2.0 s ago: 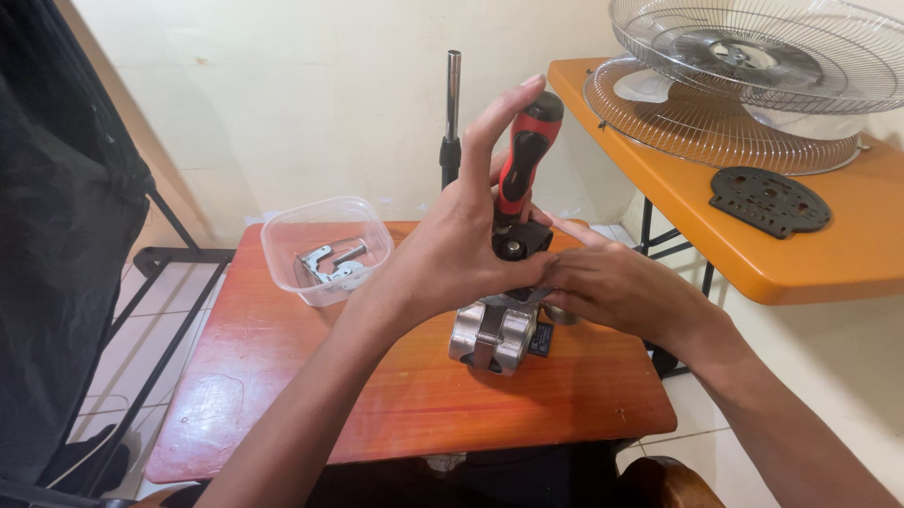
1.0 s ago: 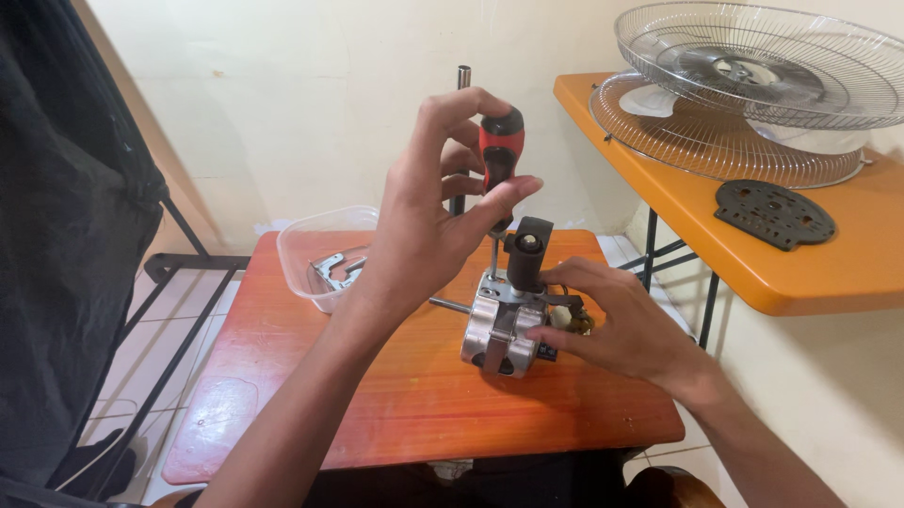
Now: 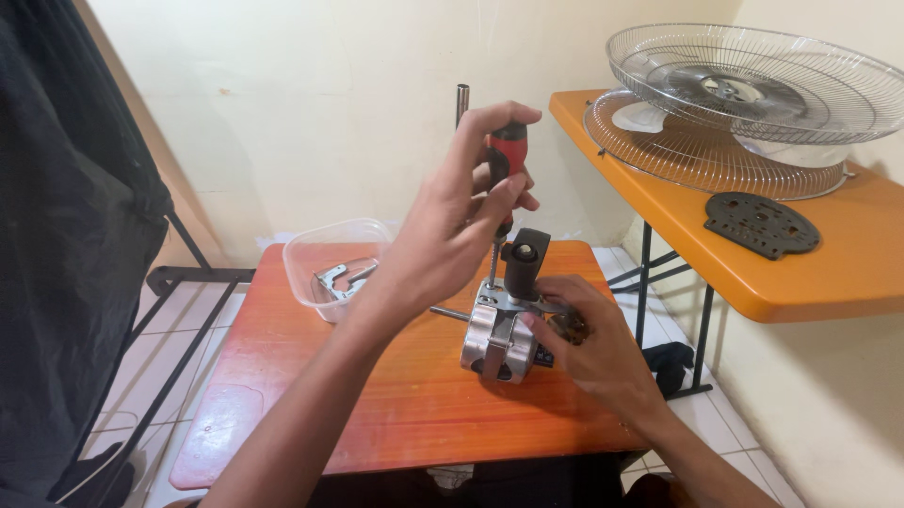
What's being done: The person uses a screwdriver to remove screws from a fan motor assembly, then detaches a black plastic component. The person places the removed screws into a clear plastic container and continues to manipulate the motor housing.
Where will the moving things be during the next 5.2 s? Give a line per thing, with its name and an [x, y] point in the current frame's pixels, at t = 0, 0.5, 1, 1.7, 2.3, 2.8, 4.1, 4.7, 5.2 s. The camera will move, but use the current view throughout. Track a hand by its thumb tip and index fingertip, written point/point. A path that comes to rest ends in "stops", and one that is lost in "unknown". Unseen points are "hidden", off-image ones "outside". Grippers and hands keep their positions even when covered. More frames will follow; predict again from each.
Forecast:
left hand: [519, 185]/[529, 124] [491, 115]/[499, 161] [492, 112]/[518, 136] [539, 111]/[535, 163] [477, 104]/[505, 147] [506, 96]/[513, 151] [519, 99]/[521, 165] [504, 89]/[505, 160] [524, 108]/[543, 156]
right hand: [523, 315]/[529, 287] [529, 313]/[526, 303] [530, 313]/[524, 306] [531, 312]/[525, 307] [530, 310]/[525, 306] [528, 309]/[527, 307] [517, 297]/[514, 280] [516, 297]/[505, 285] [515, 303]/[504, 284]

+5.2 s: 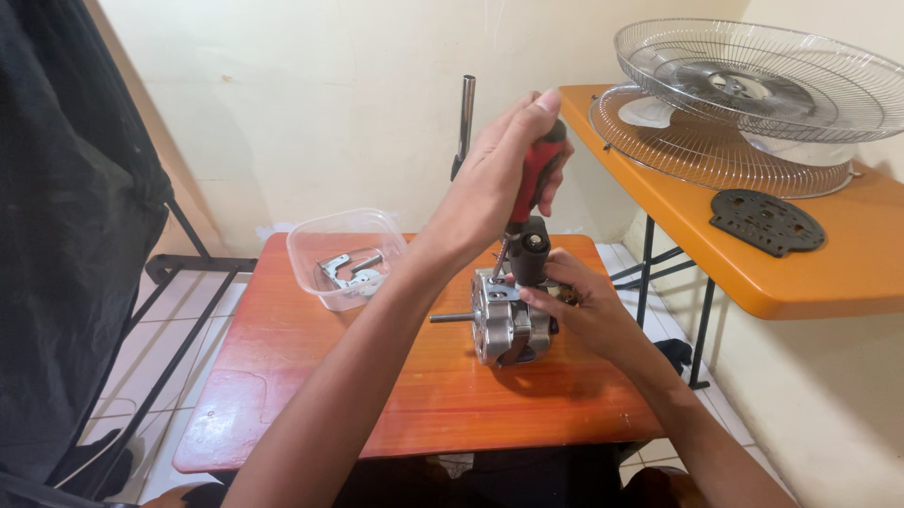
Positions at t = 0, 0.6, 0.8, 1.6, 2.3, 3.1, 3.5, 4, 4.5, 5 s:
red and black screwdriver: [525, 198] [508, 196] [511, 192] [515, 193] [525, 197] [529, 196] [503, 193] [520, 192] [517, 193] [507, 188]
left hand: [540, 99]/[556, 149] [498, 95]/[522, 151] [512, 82]/[529, 153] [508, 89]/[530, 159] [551, 101]/[554, 156] [548, 101]/[563, 150] [501, 99]/[521, 153] [534, 112]/[554, 146] [562, 158]/[561, 108] [532, 164]/[544, 93]

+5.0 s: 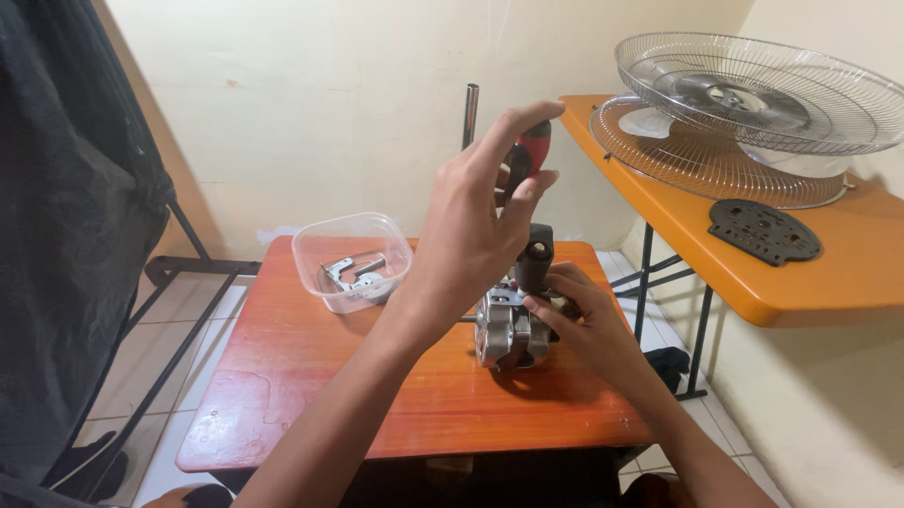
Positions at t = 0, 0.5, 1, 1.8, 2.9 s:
left hand: [542, 173]/[557, 105] [532, 135]/[526, 111] [543, 189]/[560, 125] [534, 188]/[541, 118] [545, 188]/[562, 126]

